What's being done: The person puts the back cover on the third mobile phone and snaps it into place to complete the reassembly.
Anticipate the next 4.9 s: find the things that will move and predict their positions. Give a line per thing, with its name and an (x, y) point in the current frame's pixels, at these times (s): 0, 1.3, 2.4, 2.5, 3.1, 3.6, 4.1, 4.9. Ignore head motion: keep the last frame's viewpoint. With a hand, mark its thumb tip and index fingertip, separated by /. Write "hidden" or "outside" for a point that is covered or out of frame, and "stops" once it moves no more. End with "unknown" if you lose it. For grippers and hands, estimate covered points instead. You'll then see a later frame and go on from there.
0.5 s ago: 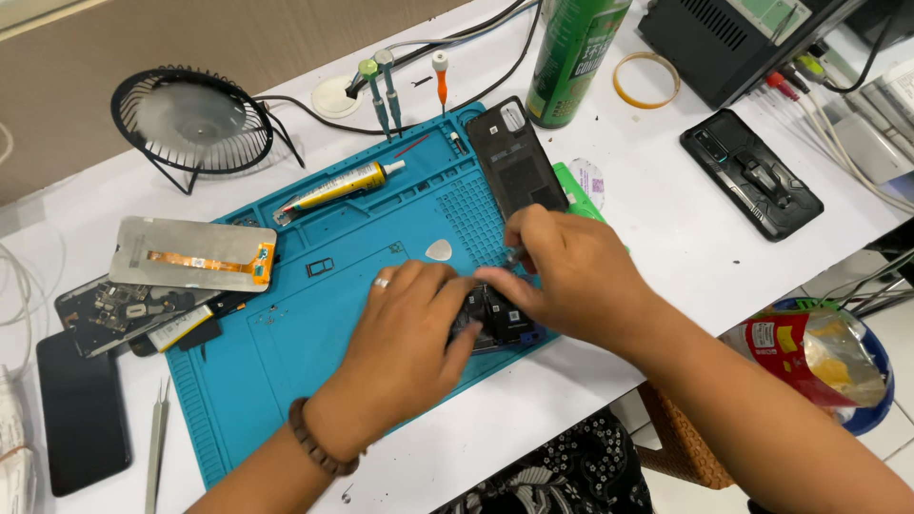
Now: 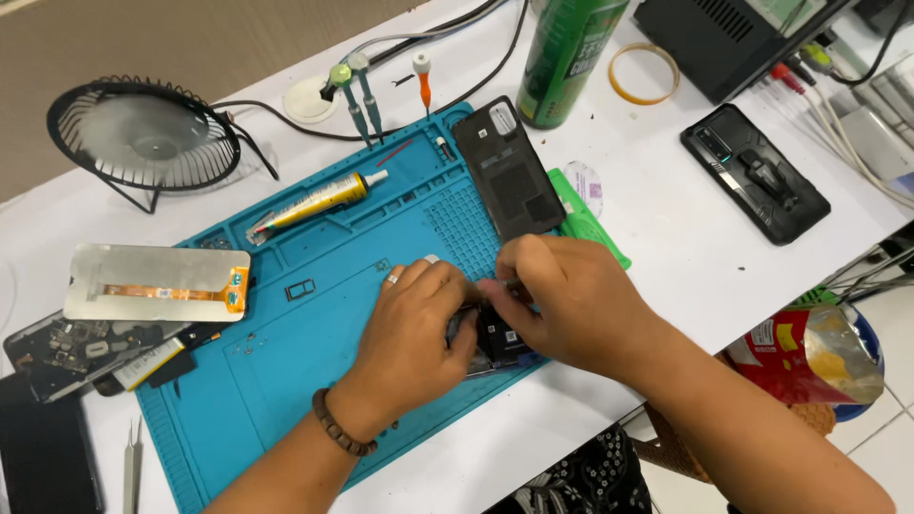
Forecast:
slim dark precision screwdriver: (511, 288) (589, 255) (577, 274) (575, 273) (558, 279) (568, 275) stops
left hand: (472, 320)/(478, 310) (418, 273)/(413, 280) (517, 391)/(501, 304) (514, 390)/(500, 304) stops
right hand: (492, 292)/(506, 279) (576, 254)/(615, 237) (565, 274)/(596, 255) (564, 275)/(595, 255) (524, 296)/(568, 277) (533, 304)/(579, 271) (531, 298)/(576, 276) (535, 291)/(583, 266)

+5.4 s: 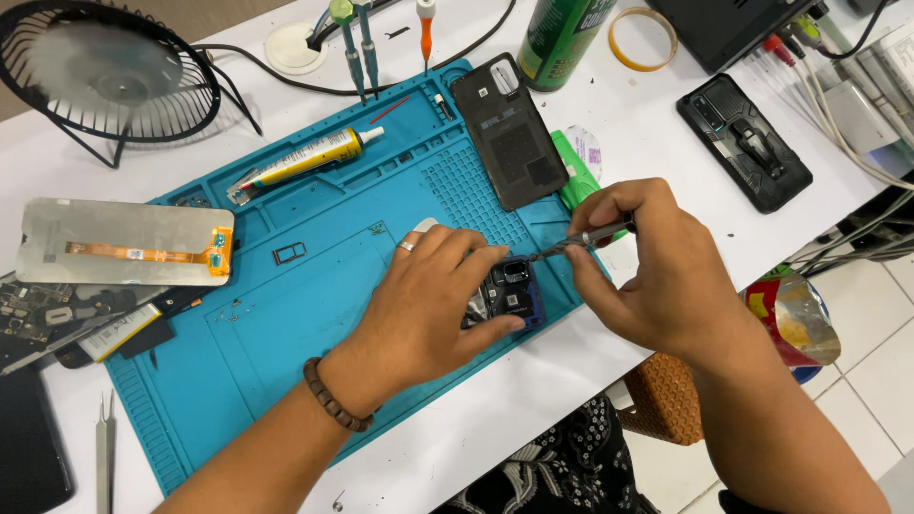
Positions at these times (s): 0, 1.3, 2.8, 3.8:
slim dark precision screwdriver: (586, 238) (591, 261) (576, 269) (577, 265)
left hand: (521, 334)/(509, 264) (497, 318)/(491, 254) (518, 343)/(517, 305) (518, 343)/(519, 301)
right hand: (575, 258)/(607, 228) (579, 279)/(608, 248) (538, 301)/(583, 260) (549, 299)/(583, 254)

